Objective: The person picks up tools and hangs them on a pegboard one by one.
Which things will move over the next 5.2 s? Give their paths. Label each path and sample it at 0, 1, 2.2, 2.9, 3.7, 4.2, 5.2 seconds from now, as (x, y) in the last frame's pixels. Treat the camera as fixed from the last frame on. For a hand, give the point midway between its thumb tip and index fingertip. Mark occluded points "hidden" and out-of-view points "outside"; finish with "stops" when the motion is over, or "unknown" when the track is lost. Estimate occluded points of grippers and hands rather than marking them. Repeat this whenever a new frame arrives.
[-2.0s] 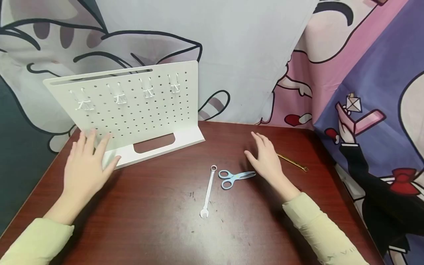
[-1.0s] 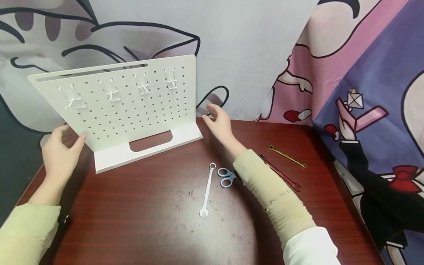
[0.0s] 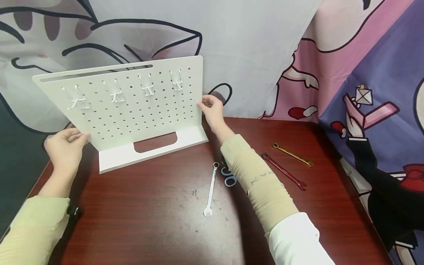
white pegboard: (134, 110) (182, 105) (207, 107) stops
left hand: (81, 132) (129, 117) (152, 115) (139, 74) (156, 66) stops
right hand: (197, 100) (236, 106) (258, 114) (259, 114) (261, 114) (276, 121) (286, 146)

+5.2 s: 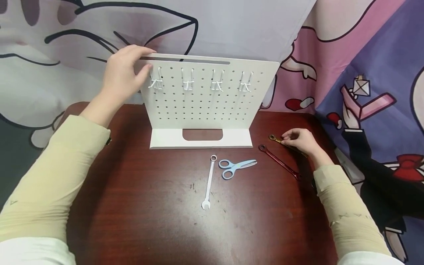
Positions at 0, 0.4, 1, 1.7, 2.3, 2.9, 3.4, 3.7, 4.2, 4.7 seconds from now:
gold wrench: (288, 145) (287, 145) (289, 147) (286, 138) (272, 120) (261, 111) (252, 108) (248, 106) (243, 103) (239, 101)
right hand: (283, 139) (283, 143) (283, 144) (281, 134) (268, 114) (259, 106) (250, 101) (247, 99) (244, 97) (246, 106)

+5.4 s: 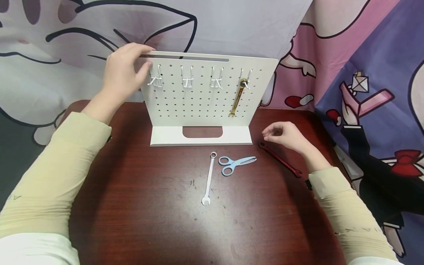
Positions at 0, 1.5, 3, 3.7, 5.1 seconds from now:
red wrench: (280, 160) (280, 159) (259, 138) (237, 122) (215, 105)
right hand: (264, 136) (275, 155) (253, 135) (233, 119) (214, 100)

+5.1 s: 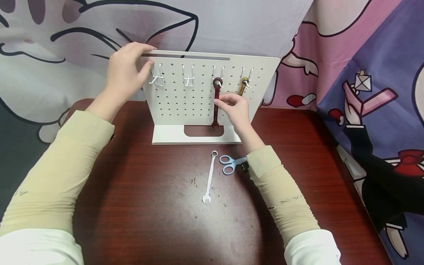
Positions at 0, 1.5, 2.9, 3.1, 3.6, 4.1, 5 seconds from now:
light blue scissors: (237, 162) (237, 162) (238, 161) (238, 161) (237, 161) (235, 161) (220, 136)
right hand: (215, 99) (225, 138) (239, 163) (239, 163) (239, 163) (237, 162) (222, 138)

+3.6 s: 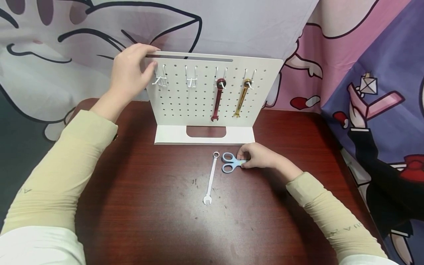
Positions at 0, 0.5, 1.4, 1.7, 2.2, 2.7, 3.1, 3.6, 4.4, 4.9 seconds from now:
light blue scissors: (239, 163) (237, 162) (222, 137) (215, 128) (208, 111) (203, 100) (199, 97) (197, 95) (194, 93) (193, 93)
right hand: (241, 164) (239, 164) (224, 139) (218, 130) (209, 113) (204, 103) (200, 101) (196, 99) (194, 99) (196, 109)

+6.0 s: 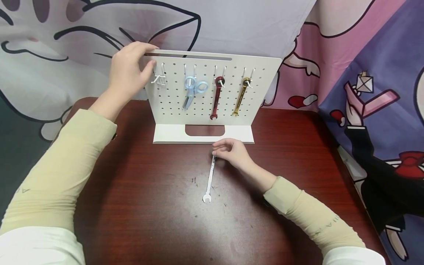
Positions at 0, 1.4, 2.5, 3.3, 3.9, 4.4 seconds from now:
silver wrench: (211, 177) (210, 176) (224, 172) (224, 171) (212, 152) (190, 132)
right hand: (212, 151) (210, 166) (215, 165) (213, 165) (203, 146) (182, 123)

